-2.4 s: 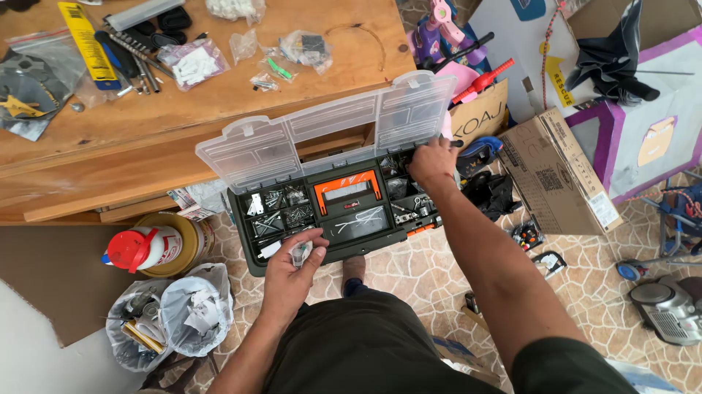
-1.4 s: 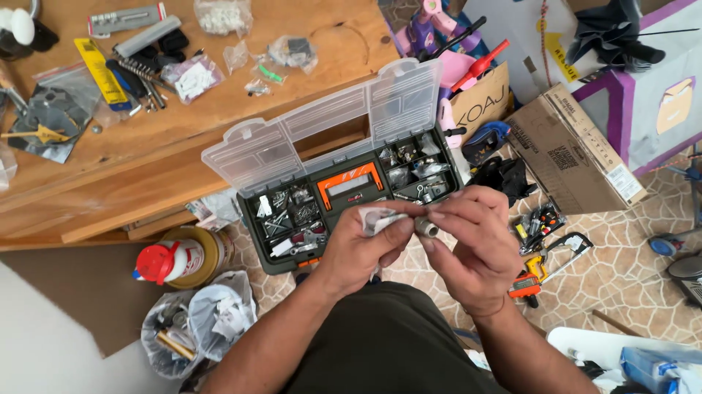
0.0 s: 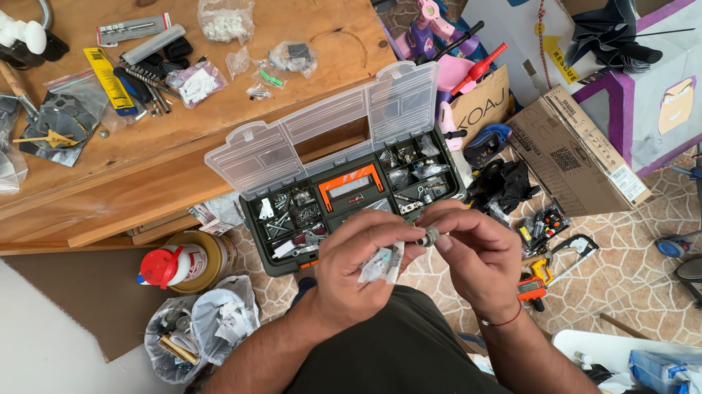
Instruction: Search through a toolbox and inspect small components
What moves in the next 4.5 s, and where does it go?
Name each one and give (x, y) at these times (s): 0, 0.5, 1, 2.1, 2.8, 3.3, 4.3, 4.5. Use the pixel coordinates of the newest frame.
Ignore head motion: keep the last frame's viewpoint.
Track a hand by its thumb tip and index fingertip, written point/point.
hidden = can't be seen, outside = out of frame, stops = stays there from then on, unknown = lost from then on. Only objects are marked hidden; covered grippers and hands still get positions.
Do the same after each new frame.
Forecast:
small clear packet with white label: (382, 265) (398, 275) (393, 270) (349, 255) (329, 243) (369, 197) (315, 200) (300, 196)
small cylindrical metal fitting: (429, 235) (439, 246) (431, 239) hidden hidden hidden hidden hidden
clear bag of yellow and blue connectors: (428, 144) (428, 144) (428, 144) (428, 144) (426, 141) (383, 169) (327, 186) (310, 183)
left hand: (420, 247)/(419, 232) (438, 255)/(433, 242) (434, 247)/(428, 235) (371, 242)/(371, 235) (355, 239)/(346, 220) (404, 202)/(389, 174) (350, 203)/(343, 186) (331, 190)/(329, 191)
right hand: (439, 240)/(434, 234) (437, 245)/(420, 241) (439, 240)/(427, 234) (444, 165)/(444, 162) (441, 142)/(438, 142) (405, 166)/(415, 177) (361, 166)/(376, 163) (340, 194)/(342, 169)

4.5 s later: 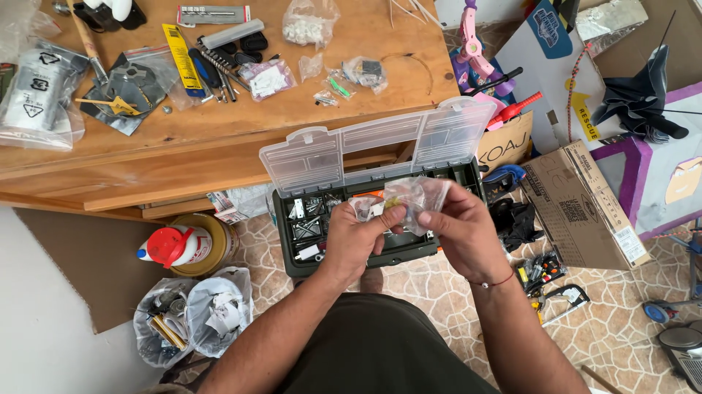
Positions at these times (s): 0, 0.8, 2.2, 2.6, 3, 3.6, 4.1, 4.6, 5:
small clear packet with white label: (367, 207) (363, 203) (324, 192) (371, 187) (373, 47) (368, 45) stops
clear bag of yellow and blue connectors: (415, 202) (416, 199) (405, 75) stops
left hand: (405, 208)/(399, 208) (397, 207)/(393, 207) (305, 180)/(322, 146) (381, 195)/(376, 171) (359, 49)/(350, 32) (361, 46)/(349, 8) (410, 198)/(414, 190) (431, 231)/(432, 221) (441, 216)/(441, 206)
right hand: (415, 213)/(419, 190) (429, 191)/(429, 187) (381, 153)/(378, 154) (373, 204)/(378, 194) (438, 246)/(438, 238) (420, 258)/(420, 255) (459, 206)/(457, 196) (447, 181)/(441, 184) (467, 181)/(465, 174)

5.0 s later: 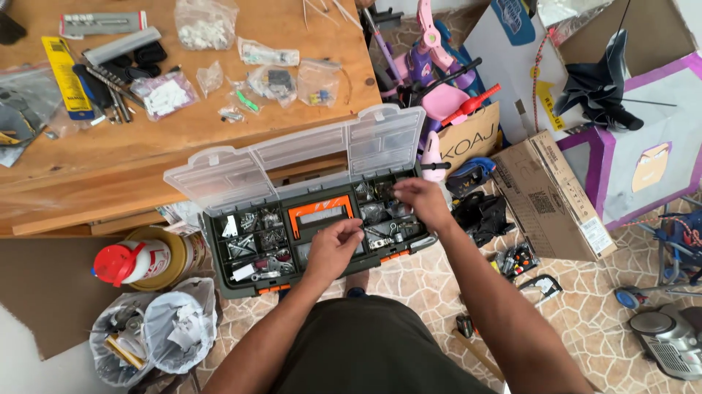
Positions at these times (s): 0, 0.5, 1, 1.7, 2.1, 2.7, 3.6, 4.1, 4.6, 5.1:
small metal roller catch: hidden (408, 237) (420, 265) (414, 279) (412, 265) (411, 277) (405, 283) (402, 274) (334, 248) (283, 224)
left hand: (360, 236)/(362, 224) (402, 243)/(408, 227) (410, 273)/(412, 253) (396, 273)/(409, 274) (405, 278)/(401, 254) (406, 286)/(403, 262) (401, 292)/(392, 268) (399, 295)/(392, 261) (319, 247)/(322, 238) (273, 228)/(267, 211)
right hand: (394, 195)/(393, 186) (414, 251)/(422, 223) (424, 278)/(434, 254) (420, 287)/(420, 279) (417, 279)/(423, 250) (419, 288)/(420, 262) (416, 292)/(411, 269) (410, 290)/(412, 262) (342, 264)/(339, 235) (305, 244)/(302, 212)

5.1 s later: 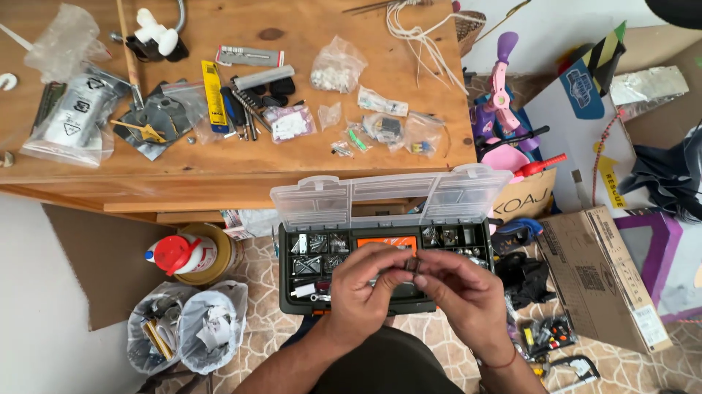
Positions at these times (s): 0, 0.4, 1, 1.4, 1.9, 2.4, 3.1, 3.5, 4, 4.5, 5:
small metal roller catch: (411, 265) (386, 249) (408, 246) (421, 272) (427, 287) (426, 292) (426, 296) hidden hidden hidden hidden
small round metal disc: hidden hidden hidden hidden hidden hidden hidden hidden (519, 296) (548, 325) (550, 333)
left hand: (408, 268)/(410, 252) (379, 256)/(375, 232) (402, 246)/(409, 238) (417, 270)/(423, 259) (423, 287)/(427, 274) (420, 292)/(427, 281) (419, 295)/(427, 284) (417, 289)/(429, 281) (520, 300)/(519, 286) (542, 333)/(548, 317) (553, 344)/(558, 324)
right hand: (420, 285)/(423, 255) (397, 270)/(398, 244) (412, 266)/(412, 245) (447, 278)/(440, 276) (452, 243)/(444, 230) (462, 237)/(453, 237) (450, 238)/(449, 237) (459, 234)/(456, 229) (514, 306)/(527, 299) (551, 335)/(566, 318) (554, 339)/(548, 326)

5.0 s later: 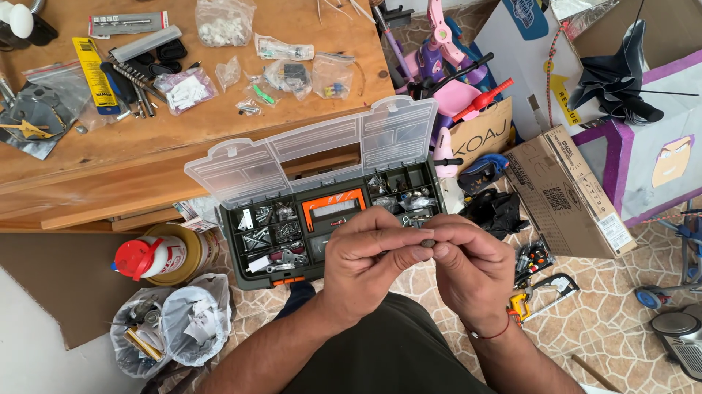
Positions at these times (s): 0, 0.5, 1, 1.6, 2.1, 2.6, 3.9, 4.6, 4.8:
left hand: (427, 252)/(427, 230) (434, 255)/(435, 236) (425, 253)/(421, 237) (427, 261)/(423, 245) (420, 249)/(415, 241) (376, 220)/(370, 214) (352, 231)/(356, 225) stops
right hand: (438, 248)/(433, 237) (441, 250)/(422, 252) (443, 256)/(441, 241) (442, 263)/(447, 248) (428, 245)/(424, 236) (373, 242)/(381, 231) (402, 179)/(407, 180) (379, 185)/(377, 182) (372, 192)/(375, 184)

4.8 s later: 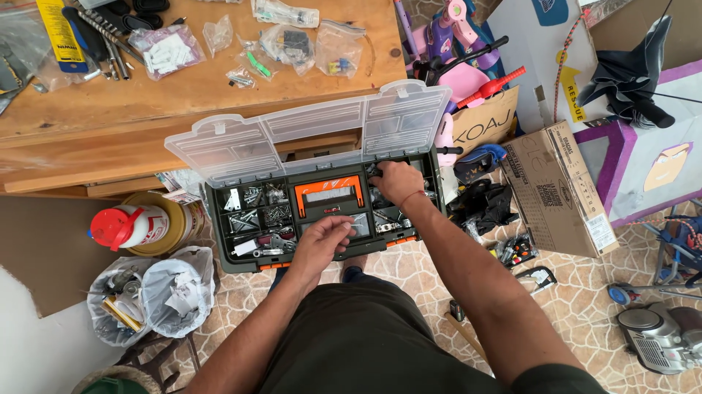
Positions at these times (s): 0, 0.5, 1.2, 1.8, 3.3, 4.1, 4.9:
left hand: (347, 226)/(353, 222) (347, 226)/(352, 221) (345, 228)/(350, 222) (343, 225)/(349, 220) (283, 191)/(335, 187) (325, 200)/(340, 212) (323, 197)/(332, 208)
right hand: (372, 180)/(376, 171) (383, 171)/(381, 168) (385, 172)/(386, 170) (380, 176)/(380, 172) (375, 174)/(379, 175) (341, 210)/(341, 205) (322, 220)/(327, 209)

